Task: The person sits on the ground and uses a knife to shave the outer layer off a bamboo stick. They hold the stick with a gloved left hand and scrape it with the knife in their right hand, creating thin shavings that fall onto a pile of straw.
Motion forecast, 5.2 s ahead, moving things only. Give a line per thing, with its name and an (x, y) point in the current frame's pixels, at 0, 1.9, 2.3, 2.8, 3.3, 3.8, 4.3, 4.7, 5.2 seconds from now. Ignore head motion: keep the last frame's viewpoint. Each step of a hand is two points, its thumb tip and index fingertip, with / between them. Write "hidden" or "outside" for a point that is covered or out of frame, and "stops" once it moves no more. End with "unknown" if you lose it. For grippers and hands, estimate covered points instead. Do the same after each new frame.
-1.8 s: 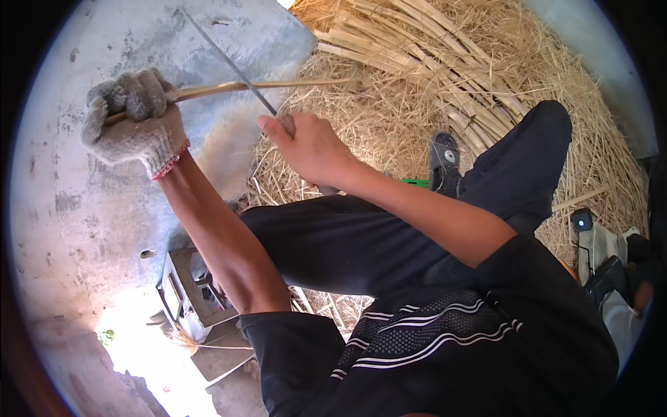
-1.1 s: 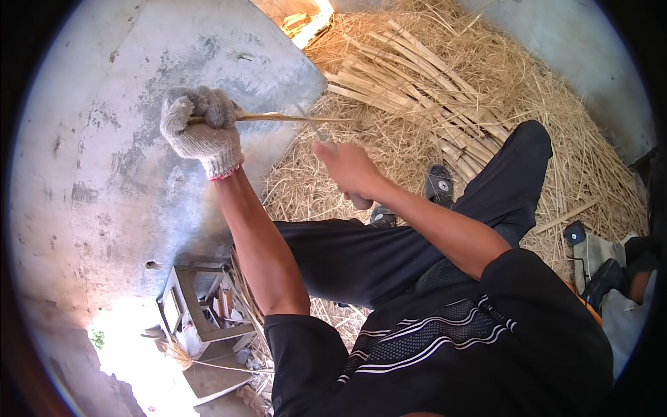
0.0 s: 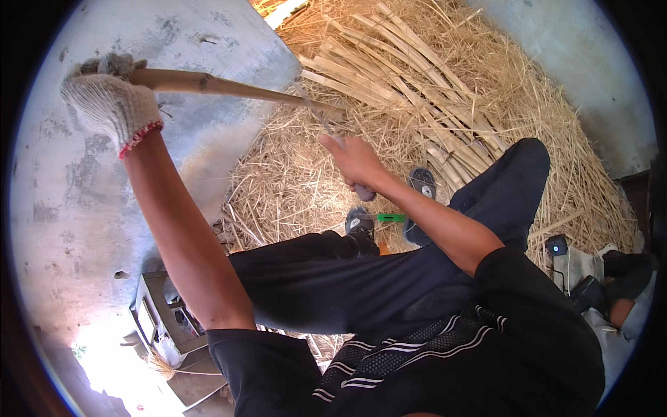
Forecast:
split bamboo stick: (240, 90) (244, 106) (251, 102) (247, 93) (232, 110) (240, 108) (233, 124) stops
long knife with brown handle: (328, 128) (329, 130) (303, 114) (363, 133) (288, 119) (246, 119) (275, 145) (272, 143) (312, 135)
left hand: (85, 77)/(95, 68) (88, 102)/(93, 124) (90, 87)/(96, 102) (88, 84)/(97, 92) (77, 120)/(91, 123) (72, 119)/(94, 113) (84, 147)/(96, 151) (87, 140)/(99, 157) (87, 140)/(98, 150)
right hand: (323, 139)/(341, 162) (315, 140)/(329, 157) (335, 156)/(333, 147) (369, 165)/(372, 167) (310, 164)/(311, 164) (294, 174)/(293, 168) (299, 173)/(302, 172) (308, 176)/(305, 174) (335, 168)/(328, 162)

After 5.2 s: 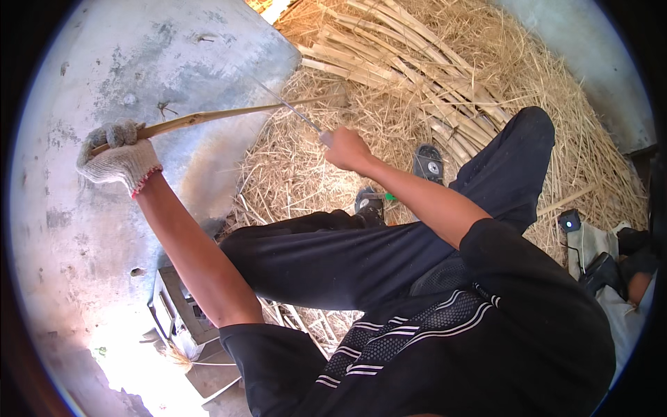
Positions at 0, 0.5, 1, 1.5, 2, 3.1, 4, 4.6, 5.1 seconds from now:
split bamboo stick: (224, 114) (223, 110) (229, 103) (241, 92) (238, 98) (232, 107) (230, 106) (238, 74) (245, 44)
long knife with brown handle: (307, 121) (351, 125) (295, 126) (295, 106) (291, 116) (311, 111) (312, 114) (346, 114) (349, 102)
left hand: (92, 142)/(103, 150) (90, 143)/(99, 153) (89, 132)/(95, 134) (94, 114)/(102, 120) (89, 119)/(98, 132) (98, 142)/(109, 154) (94, 133)/(104, 143) (92, 72)/(100, 85) (116, 10)/(122, 19)
right hand: (333, 150)/(326, 146) (363, 149)/(359, 144) (319, 155)/(319, 151) (325, 148)/(331, 146) (326, 145)/(322, 142) (341, 142)/(331, 135) (333, 139)/(331, 138) (354, 136)/(358, 137) (359, 122)/(362, 120)

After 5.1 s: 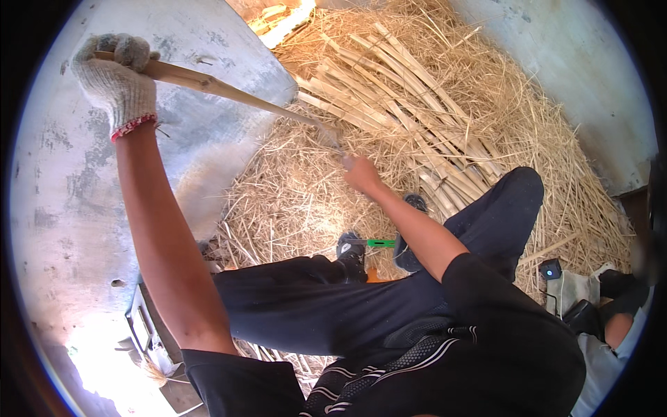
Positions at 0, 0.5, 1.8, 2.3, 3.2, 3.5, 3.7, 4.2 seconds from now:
split bamboo stick: (235, 94) (226, 91) (242, 86) (234, 89) (213, 128) stops
long knife with brown handle: (338, 147) (328, 148) (347, 147) (368, 166) (340, 160) (339, 159) (350, 160) (342, 157)
left hand: (103, 36)/(108, 49) (100, 29)/(107, 39) (117, 21)/(117, 34) (101, 37)/(106, 48) (81, 126)/(86, 135) stops
right hand: (346, 170)/(350, 167) (339, 173)/(340, 172) (354, 173)/(355, 176) (383, 196)/(389, 195) (349, 180)/(353, 178) (341, 172)/(348, 177) (355, 174)/(361, 174) (348, 172)/(353, 172)

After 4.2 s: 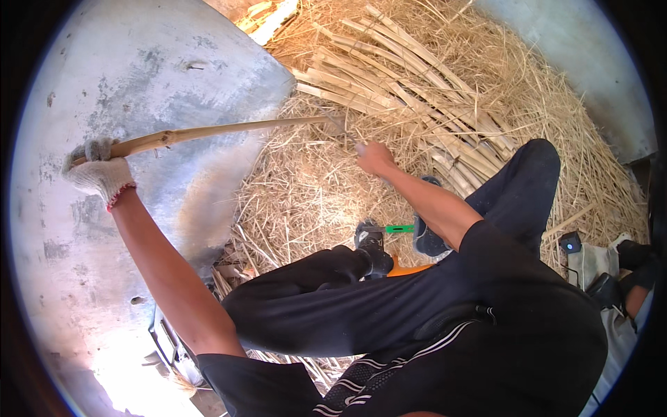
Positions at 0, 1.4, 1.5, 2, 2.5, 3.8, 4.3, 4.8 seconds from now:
split bamboo stick: (211, 130) (222, 104) (220, 108) (210, 117) (209, 119) (209, 137) (206, 146) (208, 140)
long knife with brown handle: (354, 143) (366, 146) (371, 150) (365, 146) (365, 141) (341, 146) (335, 147) (355, 146)
left hand: (76, 152)/(83, 161) (73, 89)/(82, 94) (70, 94)/(78, 103) (71, 116)/(76, 125) (68, 123)/(73, 131) (65, 158)/(77, 161) (68, 174)/(79, 177) (73, 166)/(82, 169)
right hand: (362, 157)/(368, 157) (374, 170)/(379, 170) (380, 172)/(386, 168) (373, 164)/(379, 165) (374, 160)/(381, 160) (358, 173)/(361, 169) (354, 166)/(361, 164) (369, 165)/(376, 164)

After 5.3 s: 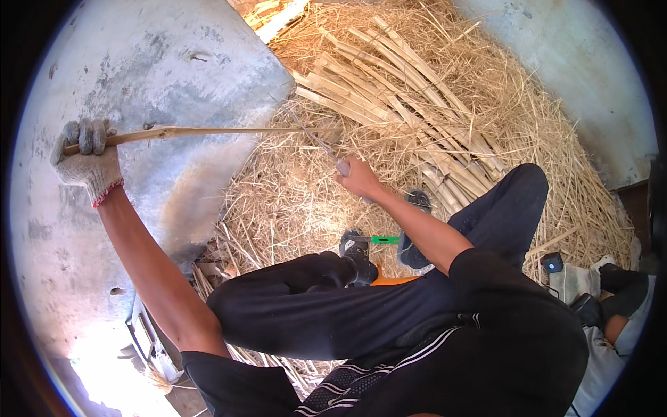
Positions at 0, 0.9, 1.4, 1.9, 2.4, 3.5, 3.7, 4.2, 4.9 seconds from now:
split bamboo stick: (208, 130) (203, 129) (211, 127) (210, 126) (206, 129) (207, 124) (208, 126) (205, 130) (160, 145)
long knife with brown handle: (329, 152) (341, 160) (325, 151) (340, 154) (345, 156) (358, 160) (348, 159) (361, 158) (382, 157)
left hand: (68, 132)/(73, 145) (56, 124)/(66, 133) (64, 117)/(72, 128) (63, 120)/(72, 130) (61, 139)/(69, 144) (66, 124)/(74, 135) (70, 136)/(76, 140) (73, 144)/(78, 146) unknown
right hand: (338, 176)/(346, 167) (345, 170)/(359, 182) (332, 165)/(345, 175) (344, 167)/(356, 177) (348, 171)/(360, 180) (360, 172)/(370, 185) (349, 170)/(360, 187) (358, 167)/(369, 180) (391, 169)/(407, 179)

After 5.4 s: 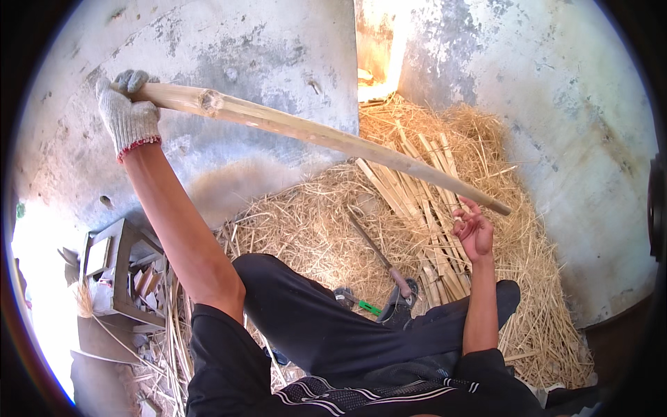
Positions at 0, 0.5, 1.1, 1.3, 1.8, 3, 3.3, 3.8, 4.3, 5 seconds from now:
split bamboo stick: (307, 130) (325, 130) (338, 164) (332, 159) (350, 80) (296, 161) (300, 165) (313, 166) (311, 171) (322, 256)
small green-handled knife: (365, 305) (365, 305) (365, 305) (365, 305) (365, 305) (365, 305) (365, 305) (364, 303) (378, 293) (356, 262)
left hand: (108, 80)/(119, 85) (103, 72)/(105, 89) (47, 125)/(58, 148) (63, 114)/(80, 101) outside outside/(229, 18) (256, 45)/(248, 52) (273, 63)/(258, 63) (279, 81)/(267, 77) (184, 252)/(227, 213)
right hand: (475, 209)/(461, 201) (423, 187)/(434, 158) (392, 199)/(404, 177) (393, 199)/(408, 184) (377, 181)/(385, 183) (353, 207)/(336, 203) (395, 252)/(398, 252) (368, 313)/(368, 310) (375, 295)/(379, 287) (357, 271)/(357, 270)

